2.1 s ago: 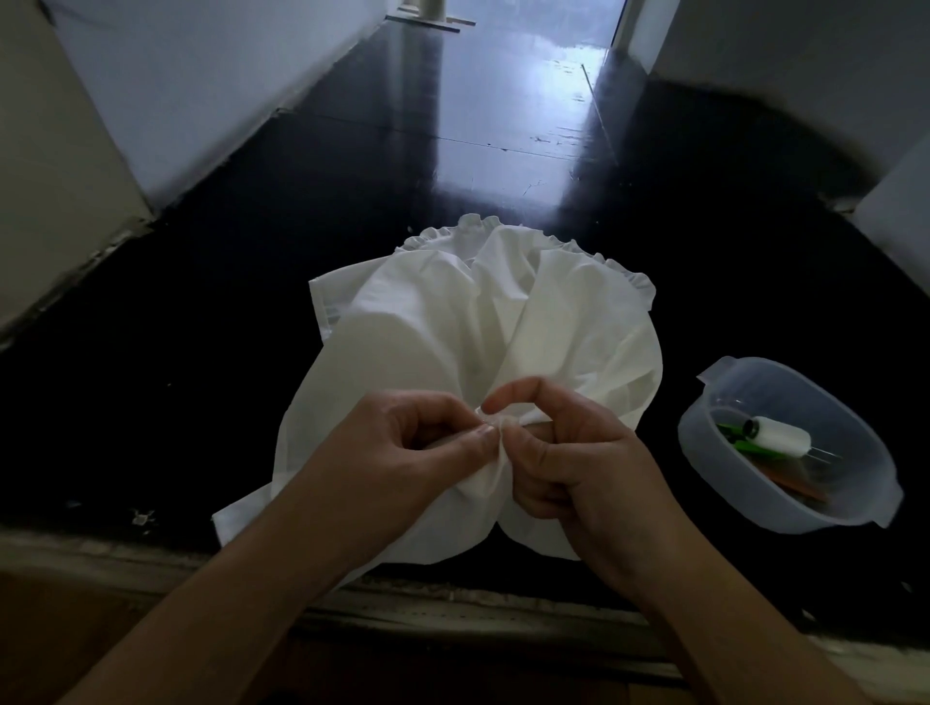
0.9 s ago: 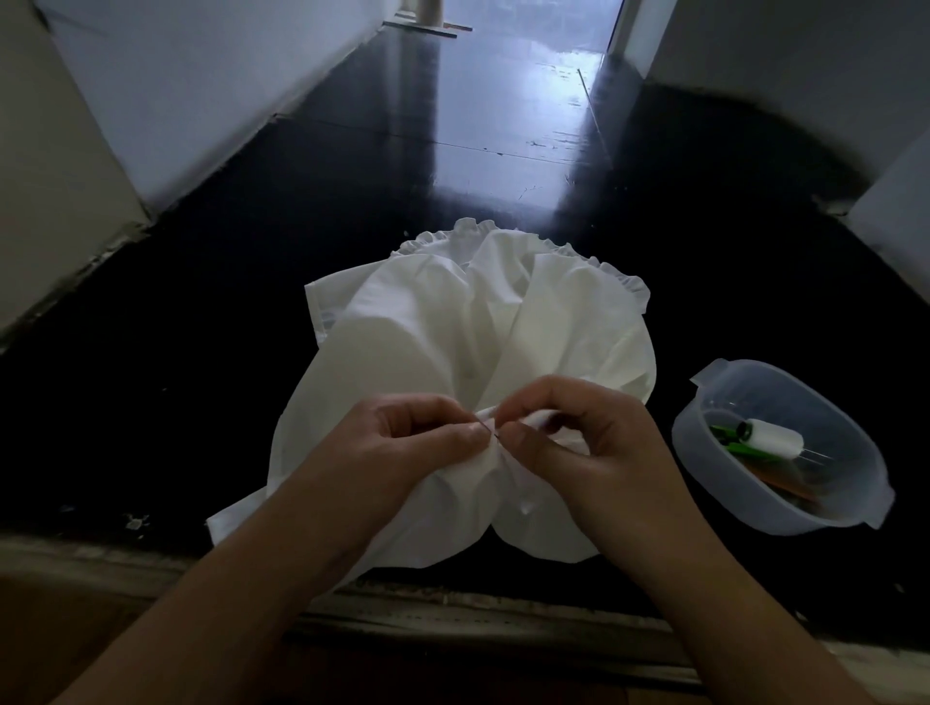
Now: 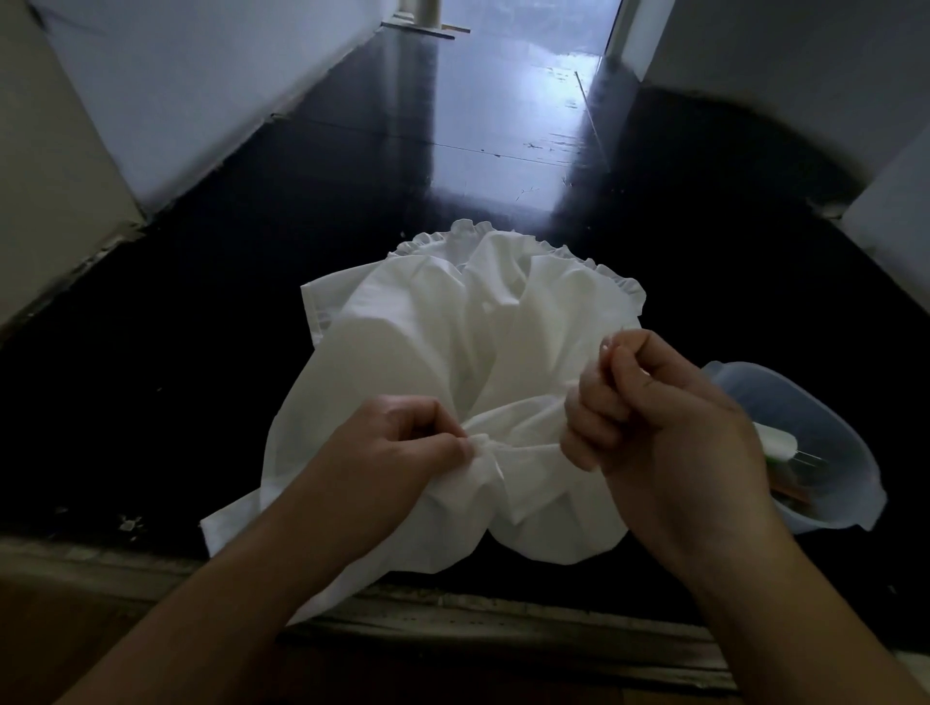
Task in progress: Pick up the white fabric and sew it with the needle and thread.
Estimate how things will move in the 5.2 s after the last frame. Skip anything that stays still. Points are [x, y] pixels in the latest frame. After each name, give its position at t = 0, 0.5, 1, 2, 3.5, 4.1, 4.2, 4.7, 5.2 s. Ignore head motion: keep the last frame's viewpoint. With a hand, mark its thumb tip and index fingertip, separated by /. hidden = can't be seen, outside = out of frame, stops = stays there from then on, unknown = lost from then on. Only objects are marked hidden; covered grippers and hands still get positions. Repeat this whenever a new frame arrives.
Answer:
sewing needle with white thread: [620, 334] hidden hidden hidden hidden hidden hidden hidden [562, 400]
left hand: [485, 435]/[476, 466] [497, 438]/[499, 439] [495, 442]/[499, 461] [493, 445]/[495, 467] [460, 431]/[479, 397] [483, 453]/[498, 401] [482, 447]/[490, 416] [471, 431]/[480, 443] [468, 426]/[473, 440]
right hand: [600, 362]/[603, 377] [539, 422]/[546, 439] [562, 420]/[539, 375] [520, 436]/[527, 461] [552, 415]/[536, 448] [497, 431]/[493, 449] [503, 430]/[508, 446] [490, 430]/[509, 432] [519, 411]/[520, 423]

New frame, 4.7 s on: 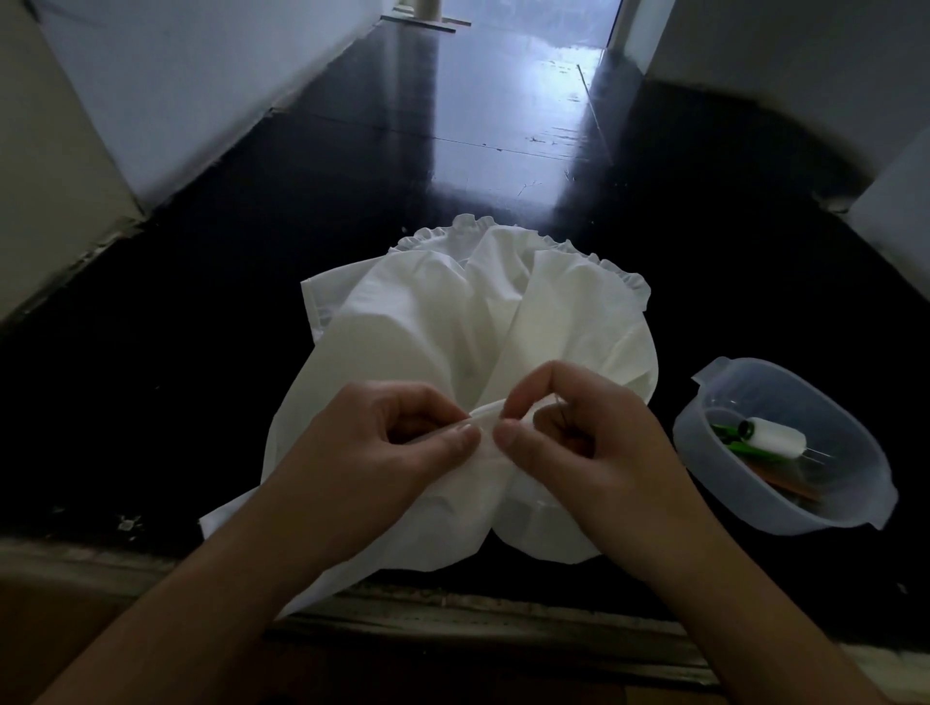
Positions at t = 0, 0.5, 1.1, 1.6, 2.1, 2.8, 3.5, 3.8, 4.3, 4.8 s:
sewing needle with white thread: hidden [568, 397] [498, 426] [493, 430] [504, 450] [501, 449] [526, 451] [536, 452] [553, 453] hidden
right hand: [494, 427]/[514, 430] [523, 408]/[525, 421] [506, 433]/[518, 449] [501, 436]/[510, 451] [514, 459]/[479, 417] [506, 457]/[482, 420] [497, 438]/[506, 462] [504, 434]/[508, 457] [498, 435]/[508, 448] [502, 437]/[507, 467]

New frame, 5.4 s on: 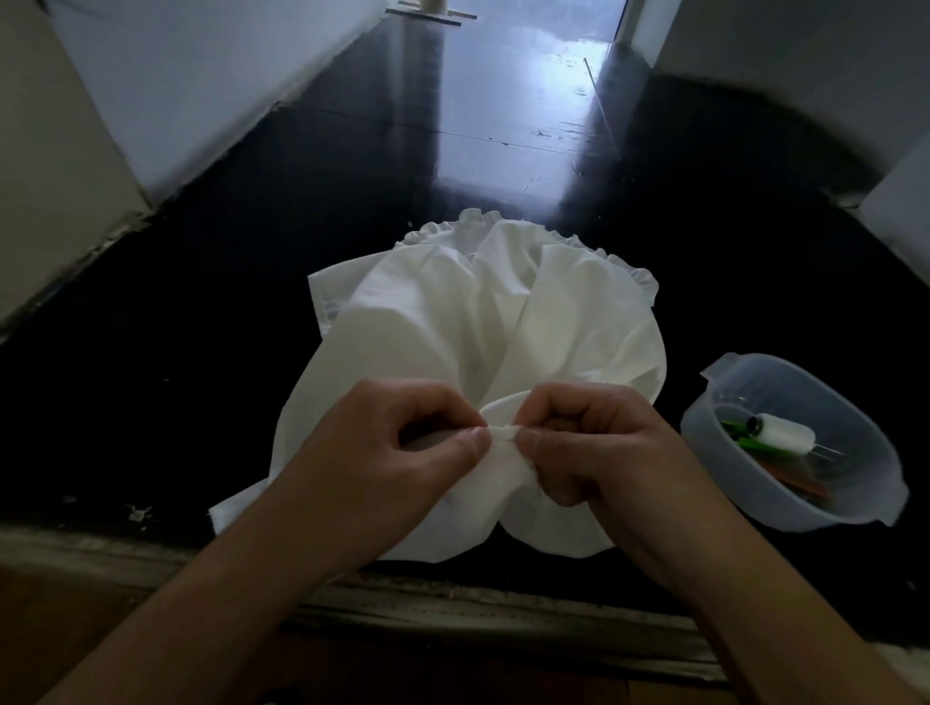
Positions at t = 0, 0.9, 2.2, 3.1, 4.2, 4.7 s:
left hand: [487, 429]/[490, 451] [507, 415]/[494, 440] [520, 440]/[504, 447] [520, 441]/[524, 465] [494, 424]/[497, 454] [506, 426]/[504, 448]
right hand: [524, 445]/[528, 462] [502, 433]/[491, 429] [490, 429]/[490, 424] [537, 451]/[523, 399] [561, 412]/[565, 425] [498, 445]/[497, 431]

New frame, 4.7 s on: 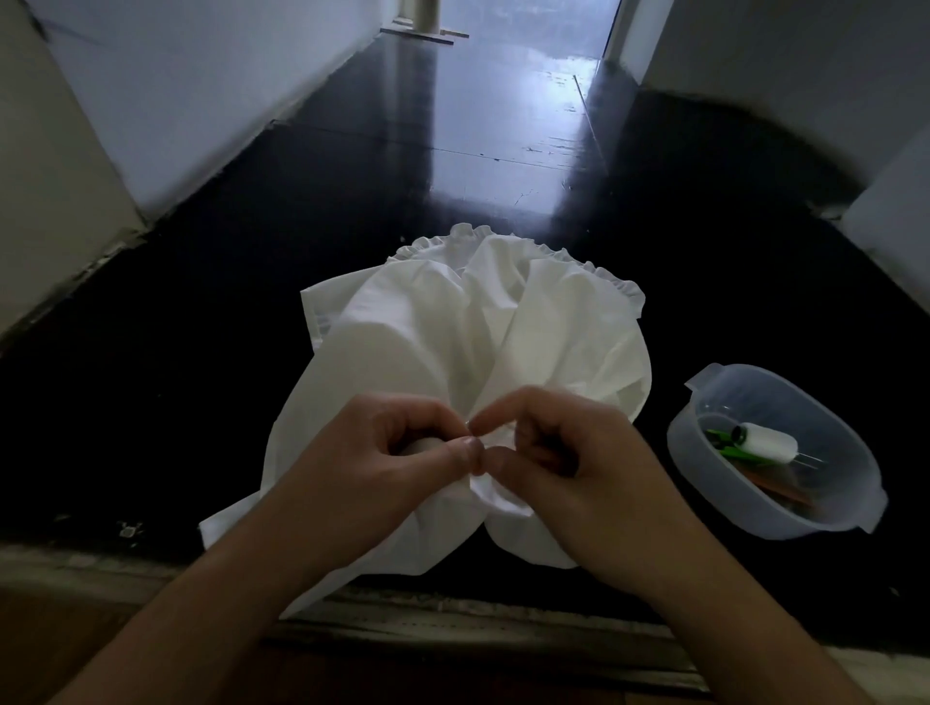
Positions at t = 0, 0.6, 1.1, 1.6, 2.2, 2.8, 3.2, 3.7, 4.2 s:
sewing needle with white thread: hidden [562, 400] [612, 371] hidden hidden [588, 404] [575, 412] [489, 433] [489, 440]
left hand: [489, 439]/[488, 460] [470, 430]/[478, 460] [446, 415]/[464, 400] [482, 458]/[482, 424] [459, 430]/[469, 453] [460, 421]/[477, 438] [460, 424]/[478, 443] [464, 428]/[483, 439] [464, 433]/[485, 444]
right hand: [483, 457]/[481, 444] [545, 426]/[550, 448] [584, 395]/[582, 422] [469, 447]/[466, 446] [497, 423]/[494, 449] [520, 418]/[524, 422] [519, 408]/[518, 430] [500, 436]/[508, 460] [496, 437]/[507, 459]

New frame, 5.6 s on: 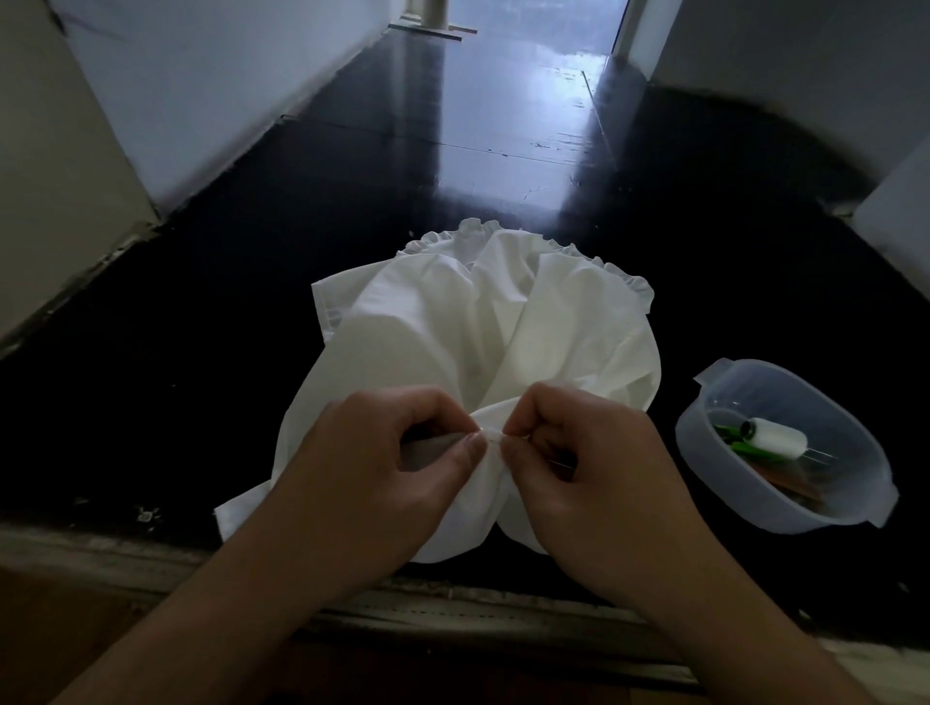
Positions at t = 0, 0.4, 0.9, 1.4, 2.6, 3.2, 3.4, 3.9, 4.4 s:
sewing needle with white thread: [559, 465] hidden hidden hidden hidden [490, 413] [462, 403] [537, 367] [615, 328]
left hand: [488, 439]/[488, 447] [489, 440]/[488, 449] [482, 434]/[486, 445] [483, 432]/[486, 449] [499, 434]/[515, 447] [473, 414]/[485, 434] [493, 420]/[499, 442] [512, 434]/[506, 459] [533, 444]/[549, 431]
right hand: [507, 443]/[520, 464] [497, 439]/[497, 453] [504, 438]/[519, 468] [517, 451]/[522, 468] [494, 438]/[491, 427] [525, 431]/[533, 455] [504, 427]/[517, 454] [512, 430]/[515, 433] [595, 353]/[593, 378]

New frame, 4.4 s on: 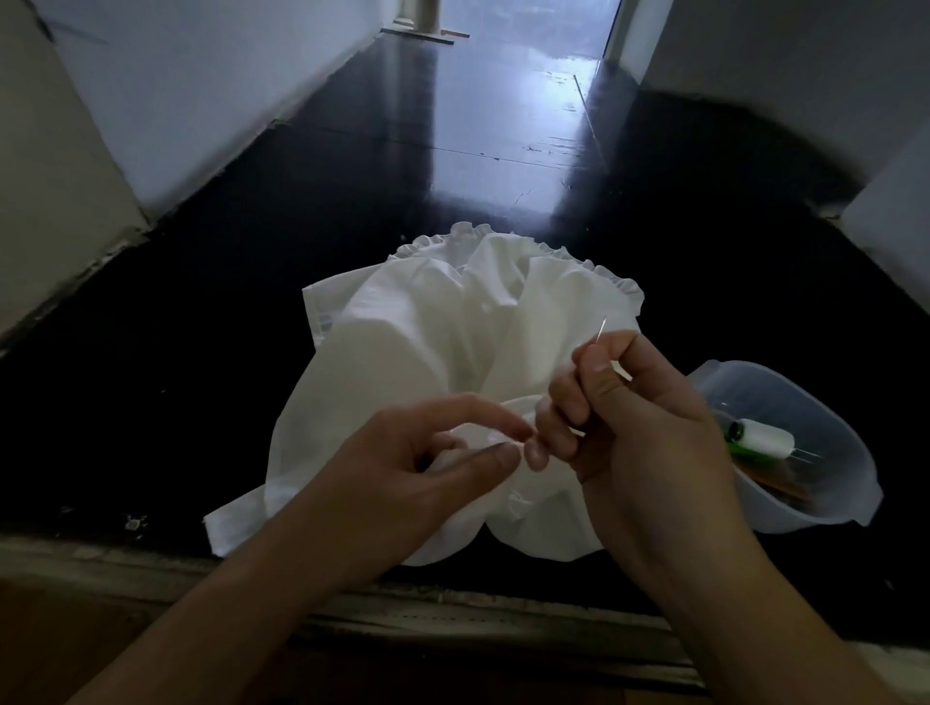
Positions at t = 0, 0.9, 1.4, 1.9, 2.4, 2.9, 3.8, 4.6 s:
sewing needle with white thread: [600, 333] hidden hidden [633, 417] [638, 420] hidden hidden [521, 387]
left hand: [519, 449]/[536, 436] [471, 418]/[475, 442] [440, 403]/[448, 435] [394, 377]/[403, 399] [390, 371]/[391, 385] [468, 421]/[476, 439] [456, 441]/[461, 402] [452, 419]/[464, 431]
right hand: [581, 358]/[578, 382] [572, 421]/[579, 438] [615, 433]/[621, 456] [639, 438]/[649, 453] [647, 442]/[656, 457] [465, 435]/[470, 448] [478, 436]/[493, 462] [528, 412]/[503, 402]

